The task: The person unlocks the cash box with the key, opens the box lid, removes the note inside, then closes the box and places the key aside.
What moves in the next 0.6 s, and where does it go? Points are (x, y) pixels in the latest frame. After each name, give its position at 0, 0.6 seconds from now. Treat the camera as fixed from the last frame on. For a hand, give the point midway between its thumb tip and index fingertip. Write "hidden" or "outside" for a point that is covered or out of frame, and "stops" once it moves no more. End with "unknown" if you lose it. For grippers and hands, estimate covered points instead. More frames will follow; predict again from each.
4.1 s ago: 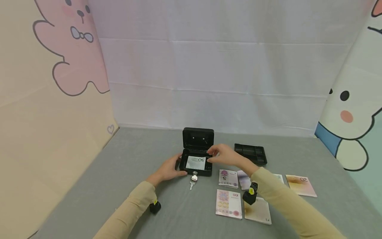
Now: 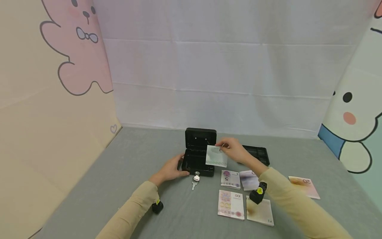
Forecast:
green 50 banknote: (217, 156) (239, 167)
right hand: (217, 148) (240, 157)

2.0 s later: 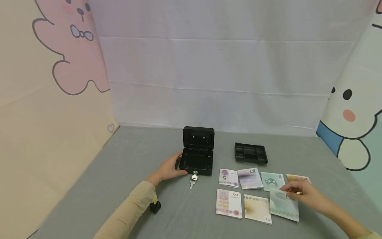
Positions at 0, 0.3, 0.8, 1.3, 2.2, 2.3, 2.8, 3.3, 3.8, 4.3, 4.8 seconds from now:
right hand: (281, 193) (283, 195) (280, 199) (279, 199) (271, 176) (268, 171) (254, 154) stops

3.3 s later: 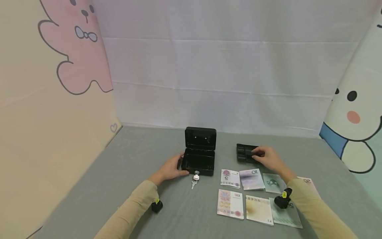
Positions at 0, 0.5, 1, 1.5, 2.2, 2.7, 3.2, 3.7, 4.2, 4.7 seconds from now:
black coin tray: (251, 154) (251, 154) (251, 154) (251, 152) (238, 151) (213, 154) (197, 159) stops
right hand: (252, 155) (253, 156) (253, 156) (253, 155) (240, 154) (216, 157) (199, 158) (198, 160) (198, 161) (201, 156)

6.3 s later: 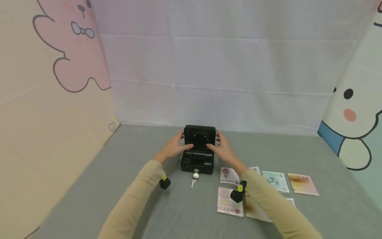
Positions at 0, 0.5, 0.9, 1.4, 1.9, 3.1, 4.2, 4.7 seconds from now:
left hand: (189, 136) (188, 137) (185, 141) (184, 145) (184, 151) (184, 159) stops
right hand: (211, 136) (211, 137) (211, 140) (212, 145) (211, 155) (212, 165) (193, 178) (193, 179)

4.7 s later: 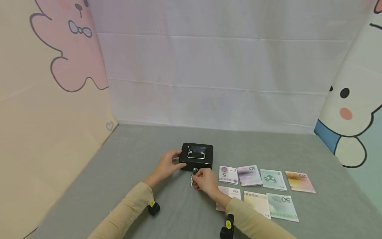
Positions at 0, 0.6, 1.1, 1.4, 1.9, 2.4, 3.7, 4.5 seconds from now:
silver keys on a ring: (193, 177) (193, 176) (193, 176) (194, 176) (193, 176) (193, 178) (193, 182) (190, 186)

